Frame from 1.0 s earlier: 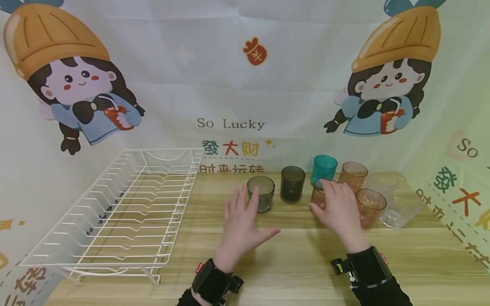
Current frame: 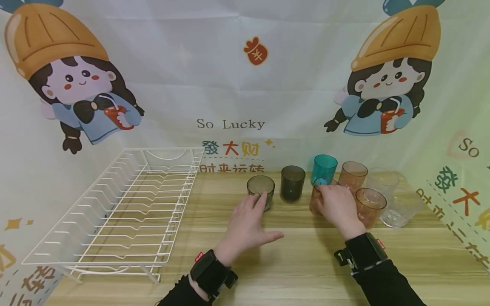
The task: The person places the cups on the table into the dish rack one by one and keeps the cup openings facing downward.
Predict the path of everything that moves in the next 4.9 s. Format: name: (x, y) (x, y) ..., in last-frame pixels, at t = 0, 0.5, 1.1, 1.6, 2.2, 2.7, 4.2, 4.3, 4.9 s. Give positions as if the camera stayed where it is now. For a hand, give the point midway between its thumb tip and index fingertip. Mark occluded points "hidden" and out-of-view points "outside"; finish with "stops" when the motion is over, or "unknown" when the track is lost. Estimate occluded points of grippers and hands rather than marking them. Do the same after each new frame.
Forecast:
translucent pink cup: (321, 197) (320, 198) (318, 192) (314, 185) (302, 179) (298, 177) (290, 182) stops
left hand: (267, 208) (267, 205) (268, 201) (267, 195) (264, 186) (265, 184) stops
right hand: (309, 193) (312, 193) (310, 188) (309, 183) (304, 182) (302, 182) (296, 185) stops

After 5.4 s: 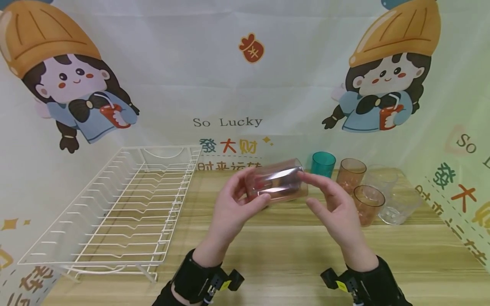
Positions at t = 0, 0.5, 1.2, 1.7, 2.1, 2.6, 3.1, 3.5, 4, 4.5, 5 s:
translucent pink cup: (277, 182) (271, 182) (252, 176) (232, 166) (215, 160) (193, 153) (176, 151) (165, 150) (156, 150) (147, 153) (140, 155)
left hand: (256, 181) (251, 181) (234, 174) (215, 164) (199, 158) (182, 150) (165, 146) (155, 144) (147, 144) (142, 152) (137, 150)
right hand: (295, 184) (297, 186) (301, 187) (302, 187) (306, 188) (306, 191) stops

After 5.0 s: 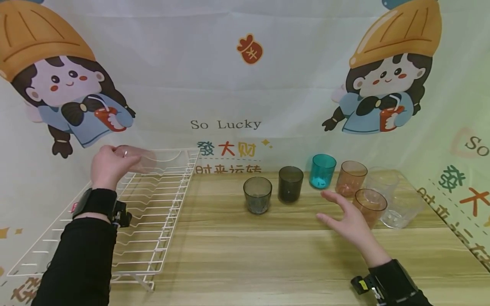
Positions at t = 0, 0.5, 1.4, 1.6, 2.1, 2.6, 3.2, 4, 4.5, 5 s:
translucent pink cup: (136, 159) (134, 164) stops
left hand: (132, 154) (131, 159) (134, 165) (137, 165) (135, 158) (139, 157) (133, 152) (133, 149) (137, 150) (139, 150)
right hand: (308, 199) (308, 200) (321, 192) (322, 192) (323, 193) (326, 194) (331, 192) (339, 195) (341, 197) (343, 198)

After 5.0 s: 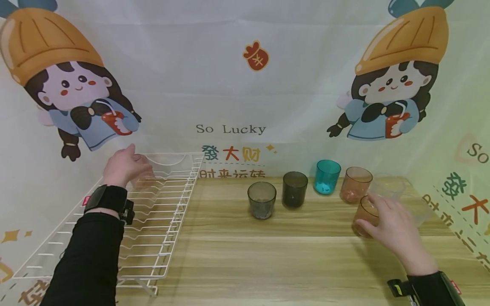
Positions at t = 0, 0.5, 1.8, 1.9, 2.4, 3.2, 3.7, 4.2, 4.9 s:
translucent pink cup: (368, 215) (368, 215) (370, 219) (370, 219) (367, 218) (350, 204) (330, 200) (317, 195) (297, 191)
left hand: (145, 154) (150, 154) (171, 162) (174, 163) (187, 166) (208, 173) (218, 175) (229, 177) (241, 174)
right hand: (348, 204) (349, 207) (348, 210) (349, 210) (349, 211) (337, 206) (323, 202) (312, 197) (295, 191)

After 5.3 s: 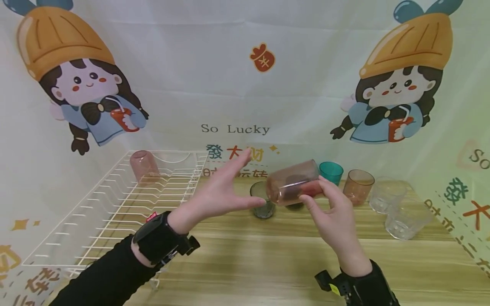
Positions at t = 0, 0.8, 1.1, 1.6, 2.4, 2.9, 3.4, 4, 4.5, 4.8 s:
translucent pink cup: (294, 183) (295, 179) (295, 180) (294, 181) (290, 183) (285, 182) (277, 179) (263, 178) (248, 175) (237, 171)
left hand: (251, 172) (261, 176) (263, 176) (266, 178) (266, 179) (263, 177) (256, 175) (245, 174) (231, 170) (221, 167)
right hand: (292, 189) (297, 186) (297, 188) (295, 190) (291, 191) (292, 189) (298, 187) (306, 191) (310, 194) (315, 194)

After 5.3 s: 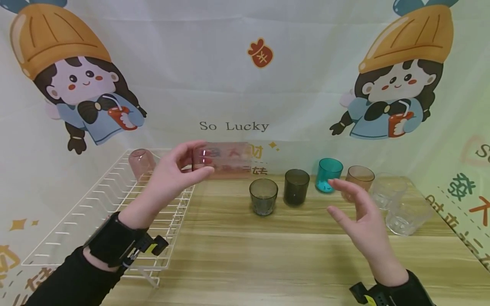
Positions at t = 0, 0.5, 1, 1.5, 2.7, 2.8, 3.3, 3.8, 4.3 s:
translucent pink cup: (222, 161) (209, 157) (201, 154) (192, 152) (175, 152) (173, 152) (172, 153) (172, 157) (173, 161)
left hand: (207, 156) (196, 152) (189, 149) (180, 147) (165, 146) (164, 146) (164, 149) (164, 152) (173, 158)
right hand: (319, 191) (325, 191) (328, 192) (328, 195) (330, 205) (330, 206) (332, 207) (335, 209) (342, 208)

